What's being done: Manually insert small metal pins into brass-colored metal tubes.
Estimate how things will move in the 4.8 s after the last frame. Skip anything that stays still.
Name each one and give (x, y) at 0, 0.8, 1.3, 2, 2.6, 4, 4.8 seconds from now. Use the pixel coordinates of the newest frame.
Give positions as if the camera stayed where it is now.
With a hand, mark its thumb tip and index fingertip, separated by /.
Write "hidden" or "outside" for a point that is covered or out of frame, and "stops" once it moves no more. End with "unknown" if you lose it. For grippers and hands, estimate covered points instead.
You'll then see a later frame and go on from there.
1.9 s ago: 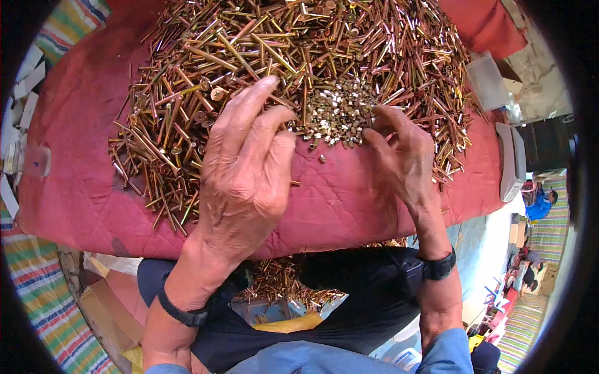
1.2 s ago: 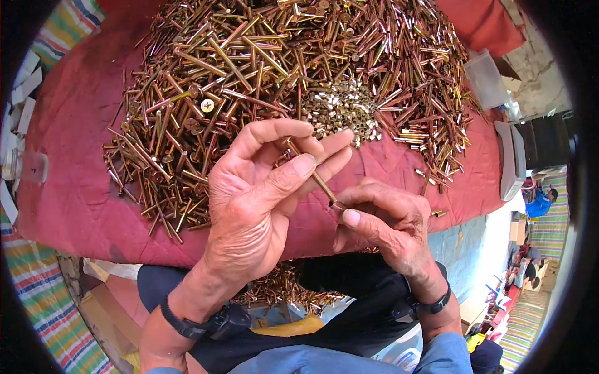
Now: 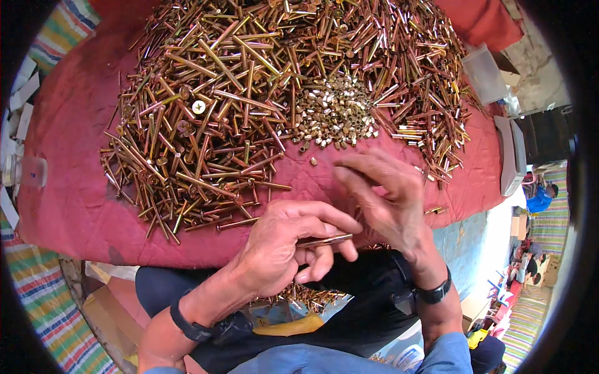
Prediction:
long brass bolt: (303, 245) (326, 217) hidden hidden hidden hidden hidden
small metal cone nut: (314, 162) (335, 174) (339, 221) (343, 222) (347, 222) hidden hidden
left hand: (337, 220)/(355, 226) (318, 215)/(311, 209) (323, 215)/(318, 219) (347, 225)/(330, 226) (333, 219)/(324, 218) (276, 163)/(268, 137) (347, 197)/(354, 186)
right hand: (345, 178)/(341, 161) (339, 183)/(330, 168) (346, 231)/(336, 215) (347, 232)/(353, 230) (351, 232)/(353, 206) (411, 143)/(403, 127) (405, 167)/(401, 137)

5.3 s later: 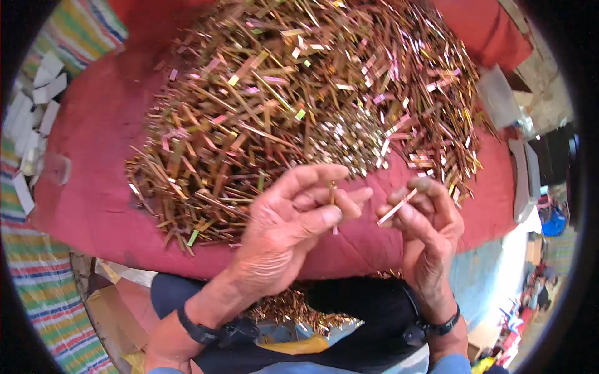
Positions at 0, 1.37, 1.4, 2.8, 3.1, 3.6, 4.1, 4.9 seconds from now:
long brass bolt: (333, 198) (360, 225) (360, 231) (333, 239) (333, 232) hidden hidden hidden
small metal cone nut: hidden hidden hidden hidden hidden (342, 248) (352, 255) (355, 249)
left hand: (337, 209)/(340, 177) (344, 236)/(353, 229) (345, 243)/(354, 238) (326, 239)/(325, 235) (328, 232)/(320, 232) (332, 241)/(324, 244) (346, 252)/(335, 249) (346, 248)/(335, 245)
right hand: (408, 209)/(413, 179) (400, 211)/(410, 184) (401, 211)/(410, 184) (363, 198)/(367, 189) (368, 199)/(368, 185) (358, 256)/(346, 239) (357, 262)/(350, 245) (359, 257)/(355, 244)

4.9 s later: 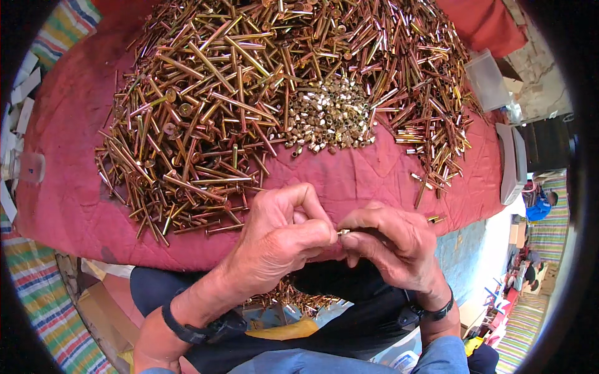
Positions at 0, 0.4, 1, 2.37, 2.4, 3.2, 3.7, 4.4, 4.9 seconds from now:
small metal cone nut: (343, 232) (344, 238) (342, 233) (346, 246) (346, 245) hidden hidden hidden hidden
long brass bolt: (255, 189) (255, 189) (255, 189) (255, 189) (255, 189) (274, 194) (274, 192) (320, 206) (321, 215)
brass tube: hidden hidden hidden hidden hidden hidden hidden (357, 180) (358, 196)
left hand: (334, 231)/(321, 229) (340, 235)/(325, 234) (330, 228)/(319, 228) (329, 237)/(326, 239) (329, 238)/(327, 239) (263, 233)/(267, 214) (259, 217)/(268, 198) (311, 214)/(319, 199) (315, 221)/(317, 207)
right hand: (348, 241)/(344, 227) (349, 244)/(346, 232) (348, 241)/(355, 218) (339, 256)/(340, 238) (336, 257)/(337, 240) (386, 138)/(376, 119) (368, 147)/(367, 128) (366, 185)/(363, 145) (367, 202)/(365, 159)

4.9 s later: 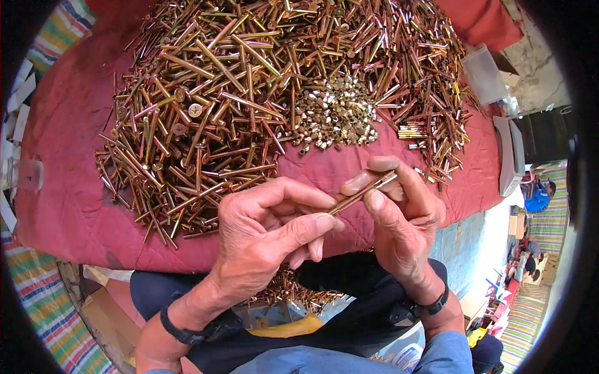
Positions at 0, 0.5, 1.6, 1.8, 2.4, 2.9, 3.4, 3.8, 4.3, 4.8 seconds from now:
long brass bolt: (333, 211) hidden hidden (310, 222) hidden hidden hidden hidden hidden hidden
brass tube: (367, 191) (312, 236) hidden hidden hidden hidden hidden hidden hidden hidden
small metal cone nut: hidden hidden hidden (328, 185) (324, 240) (331, 237) (334, 240) hidden hidden hidden
long brass bolt: hidden hidden hidden hidden hidden hidden hidden (277, 189) (277, 189) (319, 205)
left hand: (326, 217)/(327, 204) (317, 203)/(335, 200) (308, 222)/(308, 221) (307, 223)/(302, 219) (318, 240)/(302, 236) (320, 237)/(303, 232) (324, 239)/(310, 237) (333, 271)/(325, 269) (253, 175)/(249, 158) (305, 205)/(323, 193)
right hand: (377, 197)/(372, 154) (356, 185)/(350, 173) (331, 193)/(321, 172) (335, 195)/(324, 180) (336, 248)/(330, 229) (343, 252)/(355, 244) (328, 250)/(330, 231) (347, 258)/(352, 248) (409, 138)/(401, 123) (403, 131)/(398, 118)

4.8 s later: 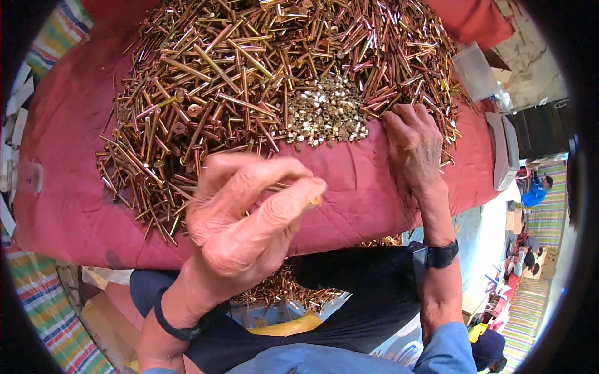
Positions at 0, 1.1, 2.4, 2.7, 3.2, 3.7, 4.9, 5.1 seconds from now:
long brass bolt: (311, 198) (327, 197) hidden hidden hidden (312, 209) hidden hidden
left hand: (298, 199)/(314, 186) (318, 207)/(321, 190) (324, 220)/(343, 212) (325, 219)/(324, 225) (314, 219)/(305, 222) (304, 211)/(301, 209) (323, 233)/(317, 229) (325, 235)/(319, 231)
right hand: (394, 129)/(388, 117) (384, 165)/(384, 135) (337, 162)/(331, 147) (340, 164)/(336, 146) (343, 167)/(338, 151) (342, 171)/(339, 160) (339, 245)/(332, 225) (337, 242)/(332, 225)

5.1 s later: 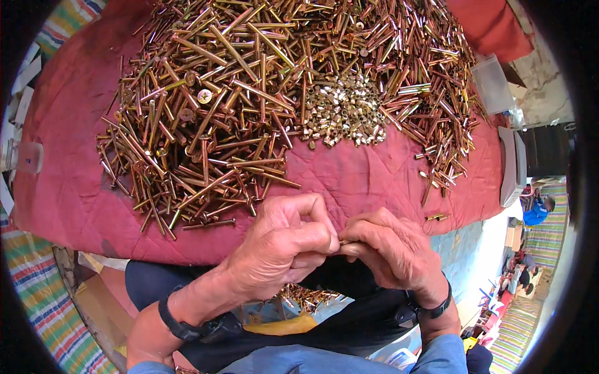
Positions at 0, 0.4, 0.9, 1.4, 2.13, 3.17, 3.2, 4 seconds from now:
long brass bolt: (280, 179) (280, 179) (280, 179) (280, 179) (280, 179) (296, 182) (296, 181) (359, 212)
left hand: (336, 240)/(330, 236) (340, 238)/(330, 234) (341, 244)/(335, 239) (338, 238)/(329, 238) (336, 241)/(329, 242) (286, 206)/(286, 192) (285, 203)/(284, 191) (340, 218)/(350, 200)
right hand: (347, 248)/(345, 231) (360, 242)/(366, 233) (346, 248)/(350, 240) (349, 257)/(350, 231) (350, 258)/(345, 236) (419, 181)/(436, 187) (418, 179)/(434, 184) (407, 188)/(406, 155)

